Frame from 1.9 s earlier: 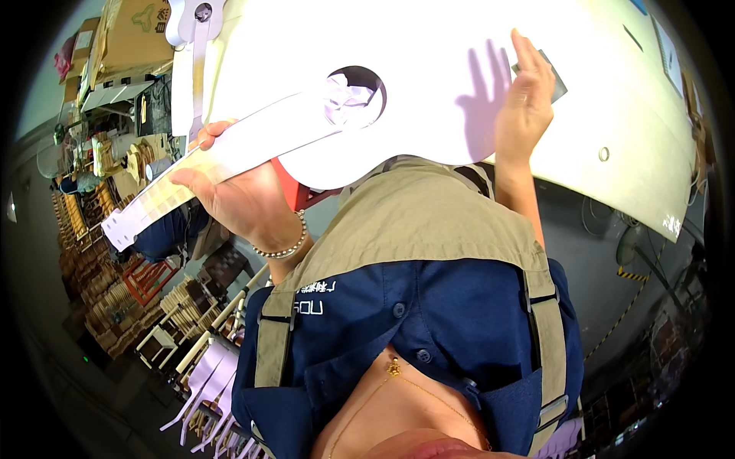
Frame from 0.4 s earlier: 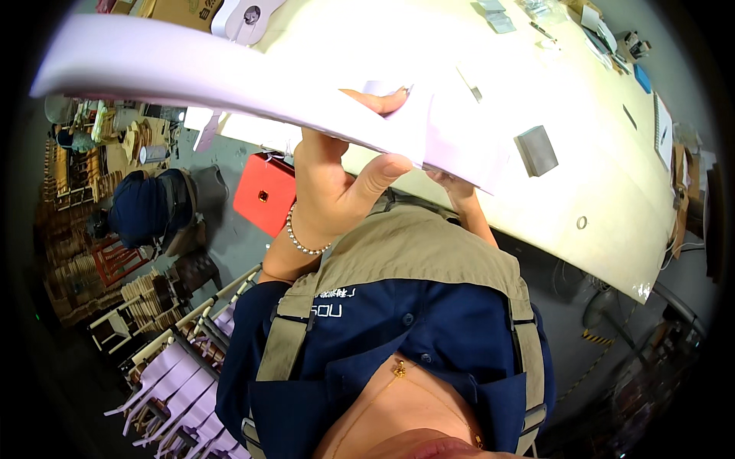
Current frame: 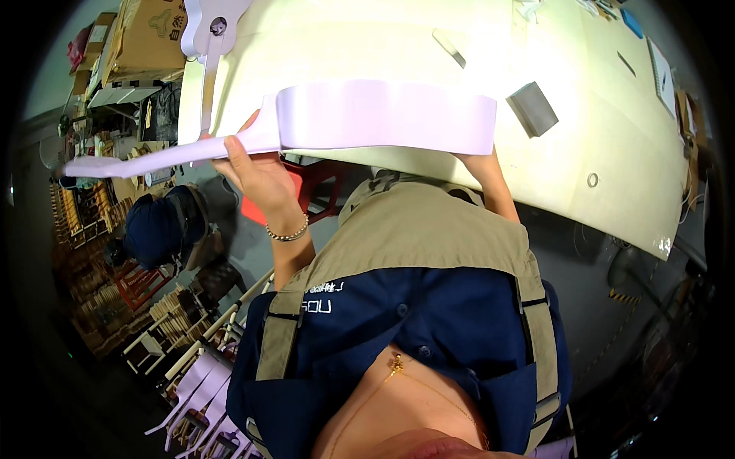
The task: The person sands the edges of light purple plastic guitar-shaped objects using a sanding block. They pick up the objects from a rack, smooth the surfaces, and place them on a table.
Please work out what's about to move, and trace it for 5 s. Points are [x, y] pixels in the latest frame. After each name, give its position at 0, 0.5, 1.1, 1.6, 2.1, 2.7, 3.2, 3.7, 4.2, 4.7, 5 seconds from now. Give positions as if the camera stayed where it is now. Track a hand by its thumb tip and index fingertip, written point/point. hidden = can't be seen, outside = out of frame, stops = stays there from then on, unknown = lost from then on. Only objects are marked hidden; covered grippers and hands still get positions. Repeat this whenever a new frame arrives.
light purple ukulele: [339, 117] [317, 165] [320, 148] [333, 139] [324, 133] [334, 125] [393, 93] [415, 80] [484, 85] [510, 98] [508, 103]
left hand: [228, 141]/[208, 131] [260, 181]/[276, 164] [227, 169]/[236, 158] [226, 144]/[219, 130] [228, 129]/[216, 123] [237, 127]/[230, 104] [351, 83]/[346, 40] [410, 44]/[410, 26] [546, 53]/[533, 30] [550, 59]/[538, 43] [561, 72]/[552, 51]
right hand: [442, 139]/[451, 117] [390, 202]/[387, 95] [412, 151]/[428, 75] [421, 146]/[456, 73] [378, 153]/[364, 96] [421, 138]/[452, 73] [421, 136]/[461, 60] [442, 123]/[482, 66] [484, 122]/[520, 85] [571, 164]/[572, 165] [586, 168]/[592, 180]

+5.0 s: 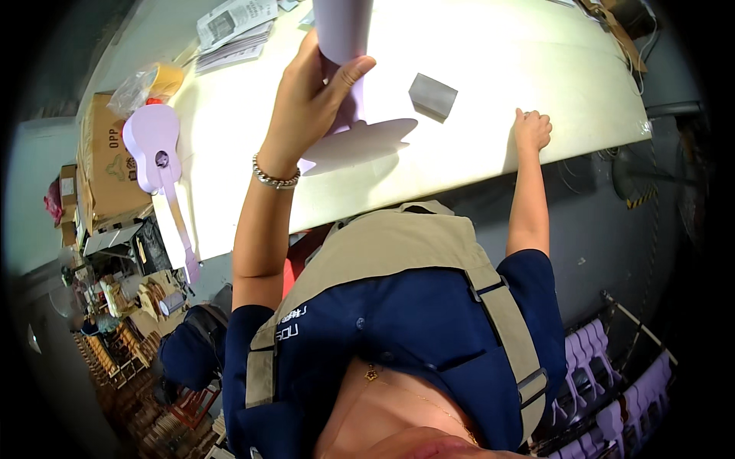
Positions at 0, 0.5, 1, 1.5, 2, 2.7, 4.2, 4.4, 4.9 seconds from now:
light purple ukulele: [348, 120] [350, 109] [345, 118] [348, 118] [332, 128] [329, 134] [263, 195] [264, 189] [284, 190]
small thin tape roll: [527, 115] [420, 81] [398, 81] [406, 81] [383, 67] hidden [507, 119] stops
left hand: [369, 63]/[358, 51] [356, 75]/[371, 43] [374, 93]/[370, 81] [374, 89]/[364, 81] [345, 88]/[337, 82] [327, 83]/[334, 51] [202, 238]/[212, 220] [204, 241]/[214, 223] [205, 230]/[212, 208]
right hand: [517, 111]/[530, 118] [434, 98]/[433, 92] [404, 96]/[411, 88] [397, 78]/[397, 73] [382, 79]/[388, 32] [350, 110]/[339, 98] [386, 120]/[352, 123] [384, 118]/[351, 122] [405, 117]/[375, 120]

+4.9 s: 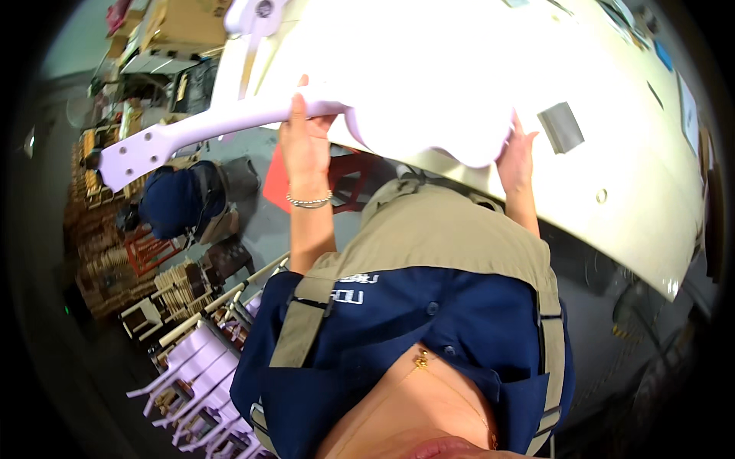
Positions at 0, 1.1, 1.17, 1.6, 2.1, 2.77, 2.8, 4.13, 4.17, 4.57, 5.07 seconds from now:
light purple ukulele: [396, 109] [452, 105] [451, 103] [459, 104] [464, 105] [410, 84] [413, 87] [264, 90] [267, 90] [314, 82] [379, 96]
left hand: [292, 96]/[308, 79] [311, 80]/[319, 45] [312, 79]/[320, 44] [317, 79]/[330, 41] [314, 78]/[330, 39] [248, 60]/[306, 24] [250, 61]/[308, 23] [234, 37]/[221, 26] [234, 37]/[220, 26] [209, 57]/[205, 43] [281, 123]/[232, 114]
right hand: [539, 130]/[507, 109] [512, 143]/[518, 124] [511, 141]/[516, 123] [512, 142]/[517, 124] [518, 144]/[521, 129] [509, 171]/[502, 159] [509, 170]/[501, 159] [514, 123]/[475, 122] [513, 122]/[475, 122] [487, 116]/[462, 101] [468, 112]/[455, 98]

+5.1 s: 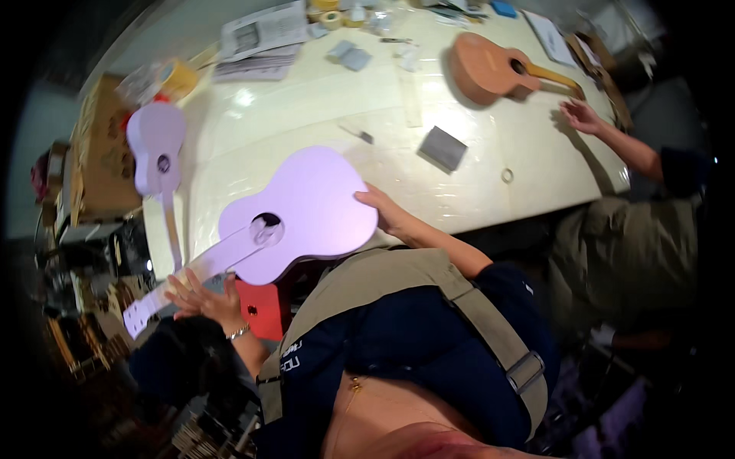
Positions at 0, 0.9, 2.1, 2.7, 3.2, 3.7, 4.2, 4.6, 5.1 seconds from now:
light purple ukulele: [281, 224] [192, 166] [171, 184] stops
left hand: [219, 274]/[179, 281] [204, 223]/[193, 226] [174, 227]/[169, 225] [266, 382]/[260, 382] [362, 426]/[362, 428] [411, 447]/[411, 448] [475, 451]/[476, 451] [504, 435]/[503, 438] [556, 414]/[557, 415]
right hand: [357, 193]/[344, 183] [381, 208]/[373, 209] [389, 232]/[380, 233] [365, 241]/[362, 248] [348, 296]/[353, 300] [367, 350]/[371, 348] [397, 405]/[403, 399] [420, 423]/[422, 414] [494, 412]/[495, 405]

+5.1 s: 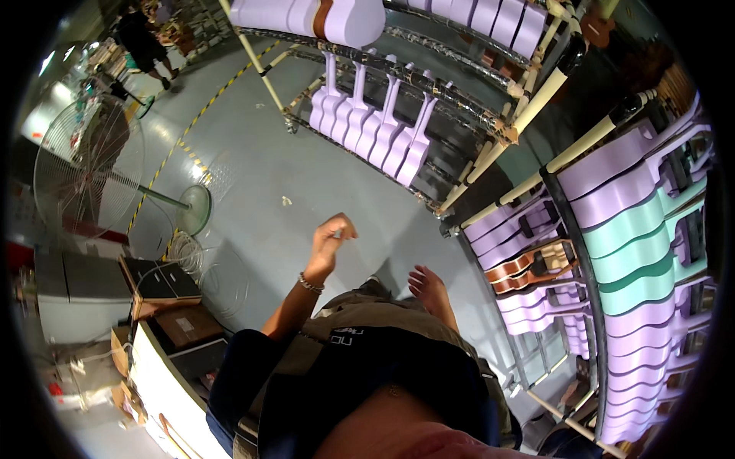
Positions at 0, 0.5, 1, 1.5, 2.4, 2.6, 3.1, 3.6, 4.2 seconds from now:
pair of light purple ukuleles: [377, 129] [377, 129] [377, 129] [378, 135] [386, 168] [406, 215] [441, 404] outside outside
light purple ukulele: [415, 153] [415, 153] [423, 152] [417, 154] [347, 309] [330, 350] outside outside outside
light purple ukulele: [400, 147] [400, 147] [410, 144] [401, 142] [337, 288] [322, 326] outside outside outside
left hand: [341, 244]/[342, 239] [305, 198]/[305, 194] [320, 175]/[323, 172] [367, 144]/[366, 138] [399, 163]/[399, 156] [426, 190]/[425, 186] [477, 344]/[468, 342] [490, 448]/[473, 450] outside
right hand: [426, 267]/[418, 267] [408, 183]/[405, 187] [422, 124]/[440, 125] [407, 154]/[411, 148] [324, 300]/[331, 313] [298, 340]/[296, 350] [264, 450]/[258, 458] outside outside

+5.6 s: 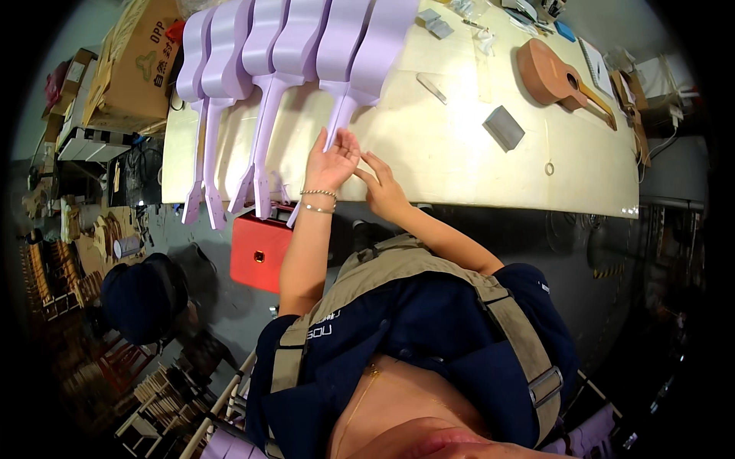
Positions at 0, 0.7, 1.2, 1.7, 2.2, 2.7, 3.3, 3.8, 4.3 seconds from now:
light purple ukulele: [373, 69] [372, 104] [414, 192] [408, 213] [397, 214] [404, 198] [420, 195] [421, 185] [395, 199]
left hand: [320, 129]/[341, 128] [327, 168]/[331, 162] [334, 262]/[315, 238] [335, 281]/[312, 258] [298, 270]/[289, 258] [298, 244]/[297, 227] [387, 242]/[349, 210] [445, 253]/[379, 199] [327, 256]/[285, 240]
right hand: [374, 187]/[355, 169] [483, 121]/[471, 114] [490, 110]/[453, 119] [470, 136]/[441, 146] [480, 131]/[443, 140] [486, 126]/[448, 137] [476, 145]/[454, 145] [454, 183]/[448, 156] [464, 180]/[468, 138]

